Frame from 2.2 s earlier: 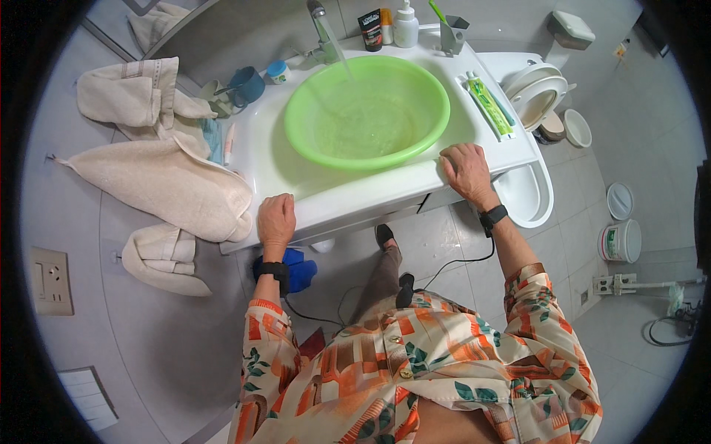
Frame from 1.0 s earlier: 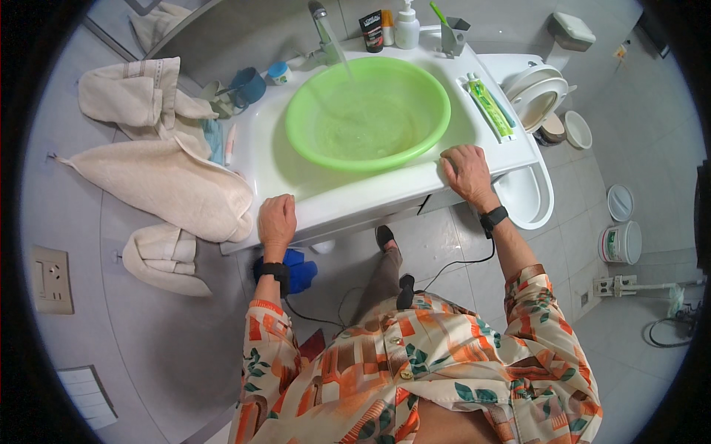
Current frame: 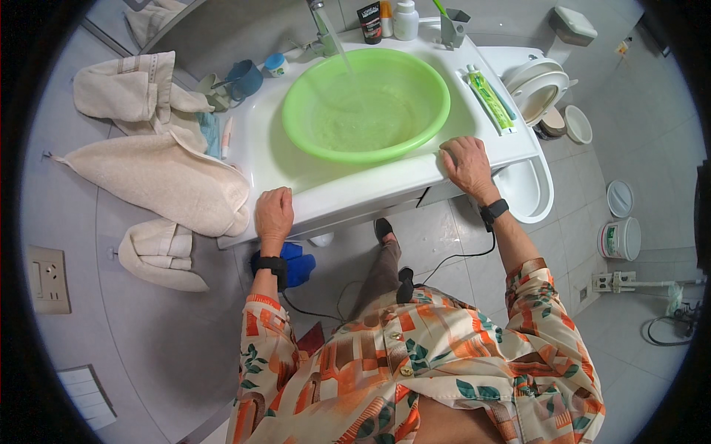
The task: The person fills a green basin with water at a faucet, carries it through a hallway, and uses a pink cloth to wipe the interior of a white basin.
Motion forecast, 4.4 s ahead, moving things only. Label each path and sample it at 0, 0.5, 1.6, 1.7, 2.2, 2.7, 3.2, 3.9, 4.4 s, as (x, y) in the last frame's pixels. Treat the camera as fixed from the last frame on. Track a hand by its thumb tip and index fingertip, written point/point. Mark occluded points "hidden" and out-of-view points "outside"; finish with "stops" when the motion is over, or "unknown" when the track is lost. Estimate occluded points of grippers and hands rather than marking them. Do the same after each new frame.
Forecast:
green plastic basin: (366, 105) (366, 105) (366, 105) (366, 105) (366, 105) (366, 105) (366, 112) (421, 177) (484, 274)
left hand: (288, 190)/(286, 194) (273, 160)/(270, 151) (287, 40)/(292, 43) (286, 40)/(292, 42) (299, 32)/(302, 36) (278, 87)/(278, 95) (297, 102)/(301, 105) (323, 133)/(330, 134) (433, 239)/(429, 240)
right hand: (446, 153)/(446, 149) (447, 153)/(448, 148) (451, 165)/(451, 157) (450, 165)/(451, 157) (451, 166)/(451, 157) (464, 125)/(463, 132) (442, 101)/(442, 103) (537, 182)/(529, 181) (560, 304)/(549, 302)

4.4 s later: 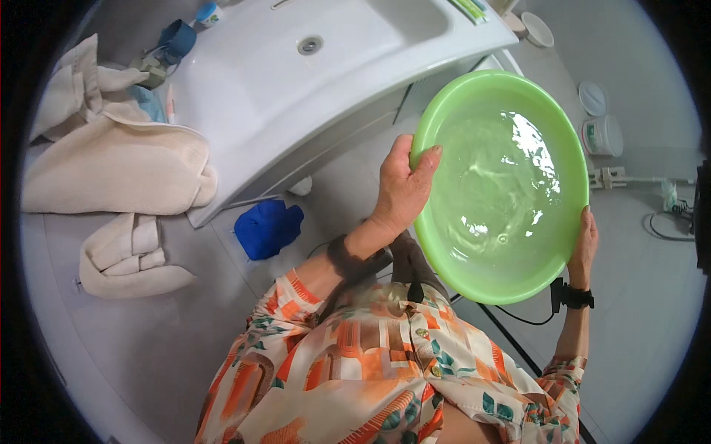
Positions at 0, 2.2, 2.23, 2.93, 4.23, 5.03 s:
green plastic basin: (500, 186) (361, 172) stops
left hand: (435, 151)/(430, 156) (370, 196)/(367, 191) (376, 202)/(374, 196) (270, 133)/(267, 123) (269, 119)/(263, 121) (274, 124)/(270, 126)
right hand: (585, 209)/(571, 210) (467, 204)/(467, 202) (469, 209)/(468, 207) (430, 110)/(445, 81) (417, 75)/(429, 62) (420, 78)/(431, 60)

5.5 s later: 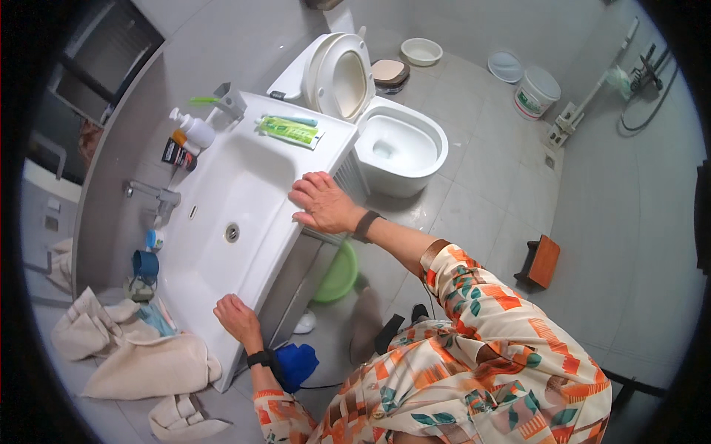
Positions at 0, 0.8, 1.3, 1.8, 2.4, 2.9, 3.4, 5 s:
left hand: (235, 296)/(234, 296) (315, 351)/(318, 358) (380, 429)/(379, 426) outside outside outside outside outside
right hand: (298, 217)/(295, 194) (303, 203)/(297, 184) (336, 334)/(340, 327) (367, 391)/(381, 375) (372, 441)/(372, 431) outside outside outside

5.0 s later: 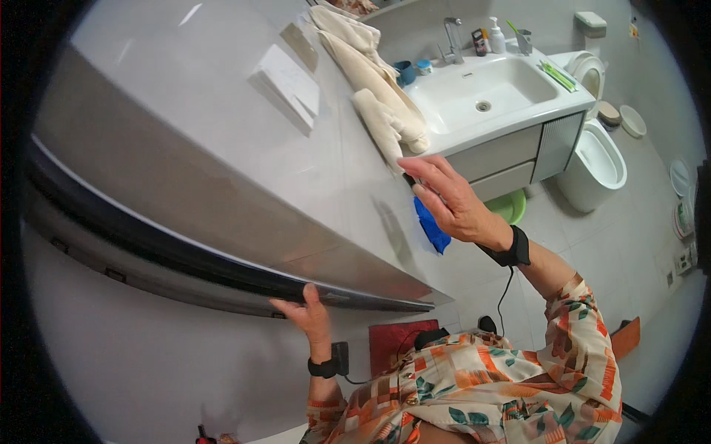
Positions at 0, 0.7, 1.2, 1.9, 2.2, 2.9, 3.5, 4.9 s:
left hand: (302, 284)/(269, 282) (298, 283)/(275, 281) (302, 283)/(282, 284) (332, 278)/(292, 271) (345, 298)/(306, 285) (358, 296)/(321, 276) (318, 353)/(324, 354) (267, 255)/(274, 257)
right hand: (420, 192)/(401, 165) (326, 134)/(280, 105) (306, 121)/(259, 103) (374, 11)/outside outside outside (486, 279)/(482, 264) (429, 288)/(439, 290)

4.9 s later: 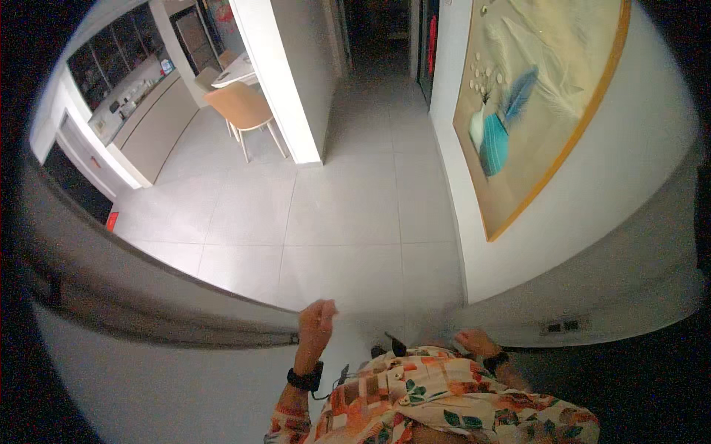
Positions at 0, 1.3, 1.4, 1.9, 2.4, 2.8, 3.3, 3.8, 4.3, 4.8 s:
dark glass door with red-ribboned handle: (427, 50) (427, 50) (427, 50) (427, 50) (427, 50) (427, 50) (427, 50) (427, 50) (449, 56) (455, 43)
left hand: (322, 301)/(325, 303) (311, 120)/(309, 130) (317, 108)/(314, 119) (339, 80)/(340, 87) (334, 63)/(335, 65) (326, 53)/(328, 58) (315, 54)/(316, 60) (306, 49)/(307, 54) (314, 42)/(315, 45) (354, 45)/(355, 48)
right hand: (450, 342)/(454, 343) (396, 124)/(400, 127) (399, 117)/(403, 122) (403, 87)/(406, 92) (388, 64)/(390, 66) (383, 55)/(385, 57) (384, 47)/(385, 48) (409, 25)/(407, 28) (434, 27)/(435, 28) (438, 27)/(436, 29)

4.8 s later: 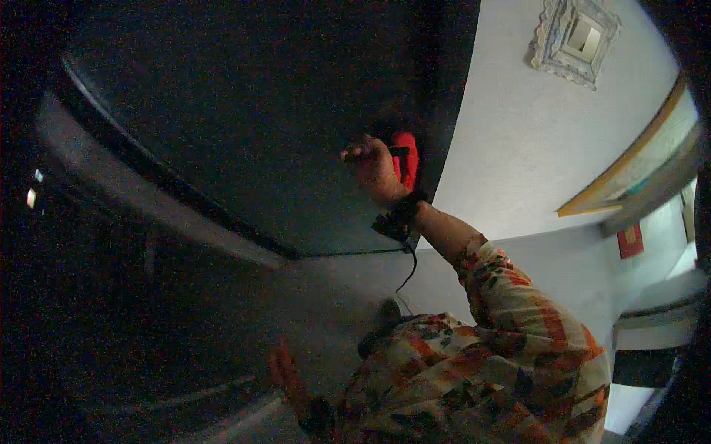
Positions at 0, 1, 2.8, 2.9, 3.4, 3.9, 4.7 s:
dark glass door with red-ribboned handle: (283, 128) (279, 108) (400, 90) (400, 90) hidden hidden hidden
left hand: (282, 350)/(286, 347) (294, 273)/(298, 274) (464, 237)/(469, 236) (478, 247)/(482, 246) (509, 261)/(517, 261) (517, 271)/(527, 272) (531, 281)/(544, 282)
right hand: (365, 137)/(368, 147) (431, 130)/(422, 131) (562, 391)/(588, 397) (547, 402)/(567, 408) (504, 439)/outside outside outside

